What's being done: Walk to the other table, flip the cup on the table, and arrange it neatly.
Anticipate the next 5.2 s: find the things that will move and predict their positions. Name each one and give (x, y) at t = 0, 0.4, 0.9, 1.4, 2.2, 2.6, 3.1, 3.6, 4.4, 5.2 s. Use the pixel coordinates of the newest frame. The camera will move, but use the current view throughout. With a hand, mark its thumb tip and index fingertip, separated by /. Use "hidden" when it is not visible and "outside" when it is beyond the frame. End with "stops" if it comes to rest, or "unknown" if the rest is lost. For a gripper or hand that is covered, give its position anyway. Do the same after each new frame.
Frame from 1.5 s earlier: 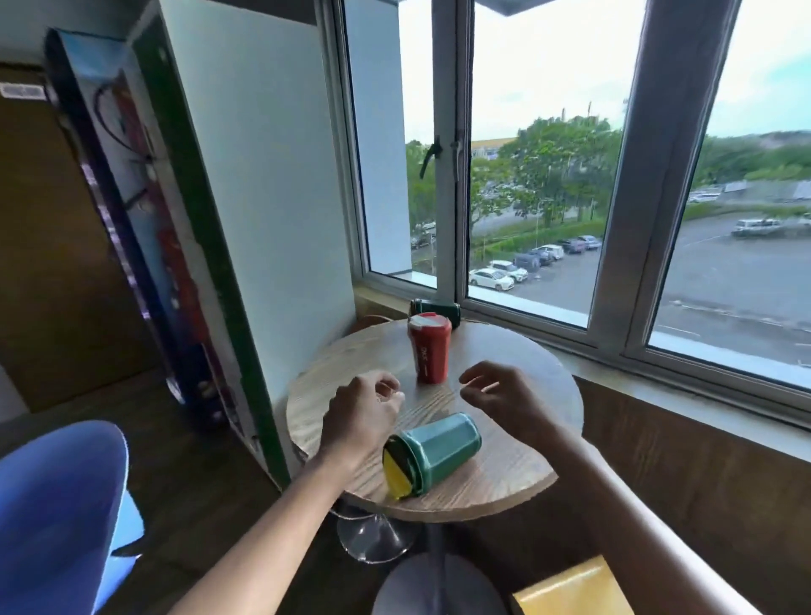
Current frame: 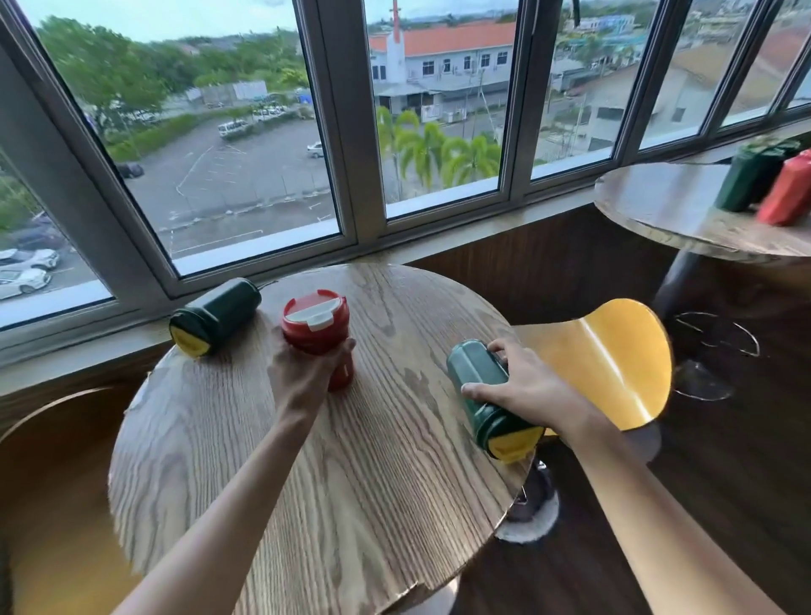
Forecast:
red cup with white lid flap: (322, 340) (328, 360) (328, 360) (330, 360) (331, 357) (332, 356) (330, 356) (331, 356) (325, 352) (322, 347)
green cup with yellow lid flap: (492, 399) (489, 399) (470, 381) (390, 319) (363, 313) (359, 311) (327, 308) (328, 307) (323, 298) (323, 298)
left hand: (352, 344)/(301, 321) (362, 370)/(307, 342) (368, 372)/(308, 339) (361, 367)/(294, 321) (356, 368)/(293, 326) (357, 368)/(295, 325) (356, 369)/(295, 326) (356, 368)/(293, 326) (220, 333)/(179, 323) (232, 328)/(171, 314)
right hand: (461, 386)/(484, 344) (459, 395)/(497, 354) (453, 401)/(483, 347) (383, 337)/(370, 279) (373, 325)/(345, 275) (369, 319)/(337, 273) (356, 312)/(289, 284) (348, 318)/(292, 279) (312, 350)/(310, 330) (309, 351)/(312, 333)

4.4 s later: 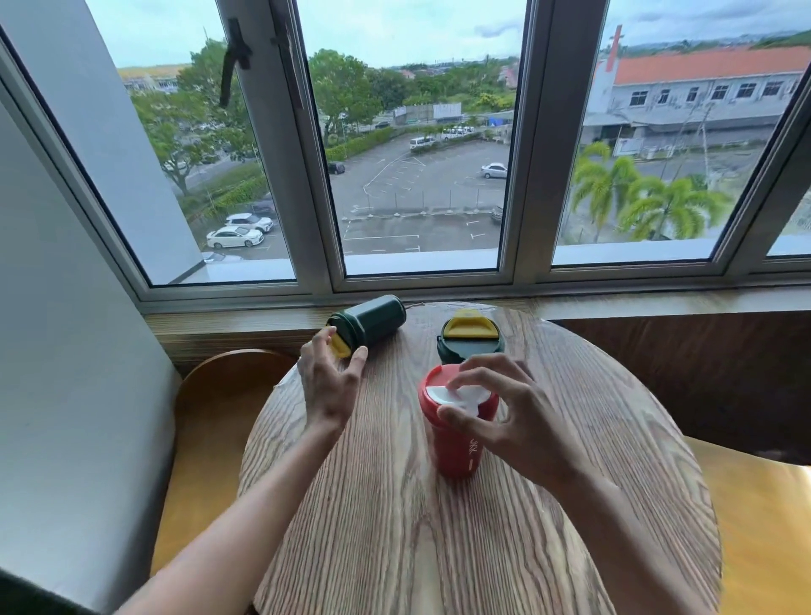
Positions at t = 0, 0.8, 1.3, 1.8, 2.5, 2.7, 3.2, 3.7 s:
red cup with white lid flap: (457, 420) (456, 414) (455, 419) (455, 419) (454, 420) (453, 420) (432, 418) (430, 419)
green cup with yellow lid flap: (366, 325) (366, 322) (388, 356) (394, 368) (407, 365) (407, 365) (402, 360) (401, 360)
left hand: (363, 349)/(335, 328) (374, 343)/(331, 314) (392, 371)/(382, 309) (412, 371)/(398, 314) (398, 372)/(424, 317) (405, 376)/(425, 315) (391, 380)/(420, 314) (378, 381)/(420, 314)
right hand: (445, 415)/(448, 385) (442, 413)/(449, 389) (445, 414)/(449, 390) (446, 412)/(449, 388) (438, 433)/(446, 386) (444, 439)/(453, 391) (422, 435)/(439, 395) (414, 439)/(436, 396)

